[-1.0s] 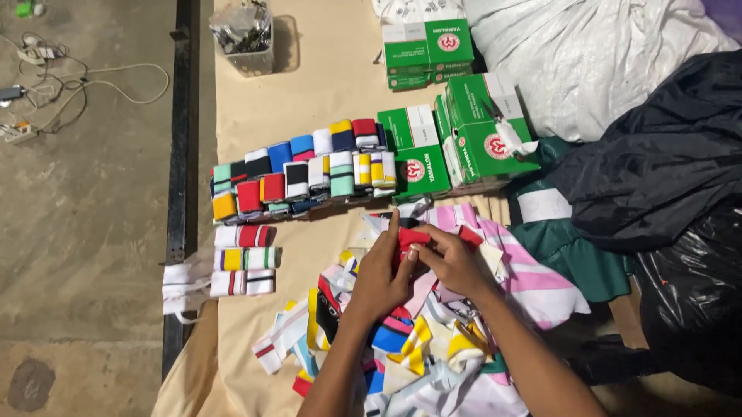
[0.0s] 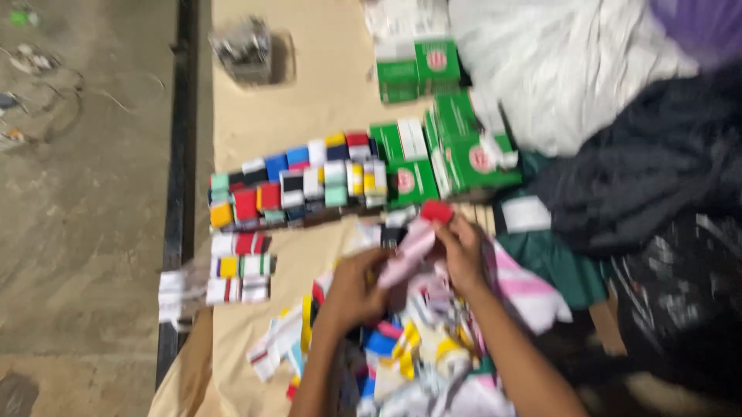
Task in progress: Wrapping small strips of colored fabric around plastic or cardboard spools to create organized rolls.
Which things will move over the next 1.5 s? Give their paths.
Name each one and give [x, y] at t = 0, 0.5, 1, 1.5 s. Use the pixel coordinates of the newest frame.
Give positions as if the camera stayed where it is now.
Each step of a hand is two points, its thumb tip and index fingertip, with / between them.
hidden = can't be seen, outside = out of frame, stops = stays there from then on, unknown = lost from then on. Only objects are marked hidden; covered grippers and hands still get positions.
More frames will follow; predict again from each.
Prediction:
partly rolled red and pink fabric strip: [435, 213] [422, 215] [422, 215] [416, 227]
left hand: [395, 272]/[399, 259] [435, 379]/[416, 380] outside [413, 246]/[399, 229]
right hand: [437, 218]/[437, 213] [424, 224]/[423, 219] [421, 224]/[417, 218] [417, 238]/[416, 233]

